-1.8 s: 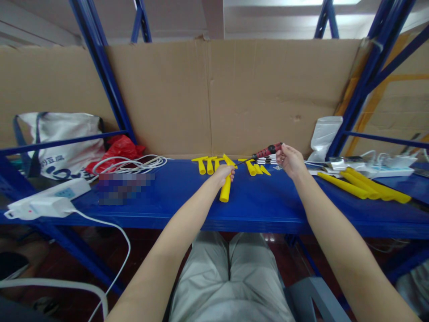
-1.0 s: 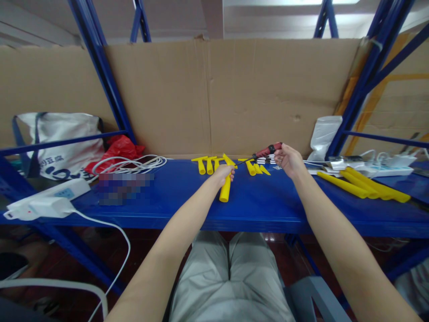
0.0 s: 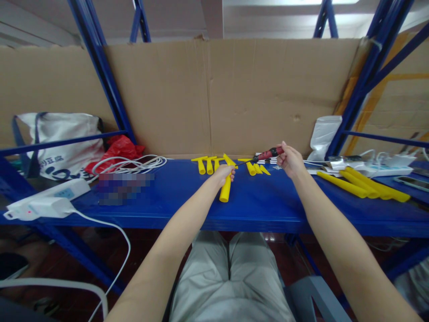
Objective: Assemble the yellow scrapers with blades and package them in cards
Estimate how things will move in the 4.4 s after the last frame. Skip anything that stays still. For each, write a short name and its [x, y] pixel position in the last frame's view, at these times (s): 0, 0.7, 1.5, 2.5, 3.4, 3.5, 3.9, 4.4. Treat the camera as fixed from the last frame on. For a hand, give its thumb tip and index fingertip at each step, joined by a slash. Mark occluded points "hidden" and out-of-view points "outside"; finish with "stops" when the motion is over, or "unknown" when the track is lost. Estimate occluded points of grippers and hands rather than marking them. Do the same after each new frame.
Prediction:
red and black screwdriver: [266, 155] [265, 152] [265, 153] [271, 155] [255, 173] [253, 175] [250, 176] [250, 177]
left hand: [235, 169]/[234, 167] [235, 169]/[234, 167] [234, 169]/[234, 167] [235, 168]/[233, 166] [236, 167]/[235, 166] [236, 167]/[236, 166] [235, 169]/[230, 158] [239, 173]/[240, 163]
right hand: [281, 139]/[278, 146] [279, 139]/[279, 147] [280, 138]/[281, 149] [285, 140]/[290, 148] [264, 166]/[267, 170] [262, 168]/[265, 173] [260, 175]/[263, 178] [284, 171]/[279, 166]

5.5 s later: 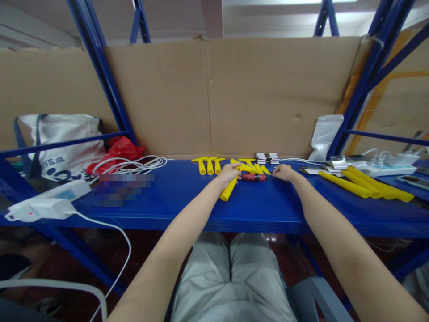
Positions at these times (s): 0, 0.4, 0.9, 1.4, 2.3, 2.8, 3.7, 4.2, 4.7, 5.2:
left hand: [242, 173]/[242, 163] [241, 173]/[242, 163] [245, 174]/[247, 162] [247, 173]/[250, 161] [243, 173]/[248, 160] [244, 179]/[250, 165] [246, 167]/[243, 156] [248, 176]/[246, 162] stops

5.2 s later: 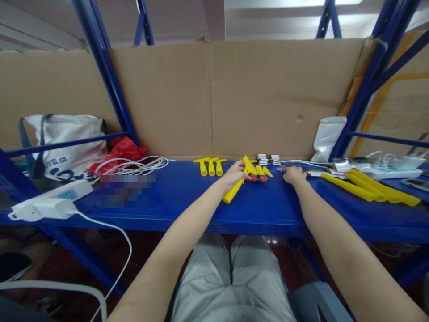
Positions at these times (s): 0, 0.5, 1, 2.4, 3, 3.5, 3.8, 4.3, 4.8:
left hand: [249, 178]/[248, 163] [247, 177]/[247, 162] [248, 176]/[247, 162] [255, 179]/[254, 169] [255, 179]/[254, 169] [254, 177]/[254, 166] [254, 175]/[253, 164] [238, 169]/[235, 160] [237, 168]/[235, 161]
right hand: [286, 173]/[283, 170] [286, 173]/[285, 170] [281, 176]/[279, 172] [252, 164]/[256, 165] [251, 163]/[257, 166] [252, 162]/[257, 164] [253, 160]/[258, 159] [258, 176]/[262, 178] [257, 177]/[262, 175]

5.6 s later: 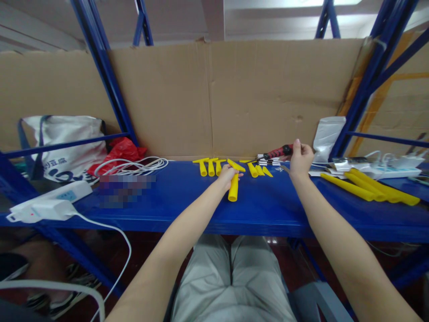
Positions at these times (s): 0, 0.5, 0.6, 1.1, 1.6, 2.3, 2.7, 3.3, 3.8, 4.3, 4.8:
right hand: [297, 138]/[290, 144] [291, 140]/[285, 147] [290, 139]/[286, 148] [291, 139]/[288, 149] [291, 140]/[288, 148] [292, 139]/[288, 148] [293, 139]/[290, 148] [292, 139]/[289, 148] [284, 141]/[285, 147] [282, 140]/[280, 148] [281, 140]/[285, 151]

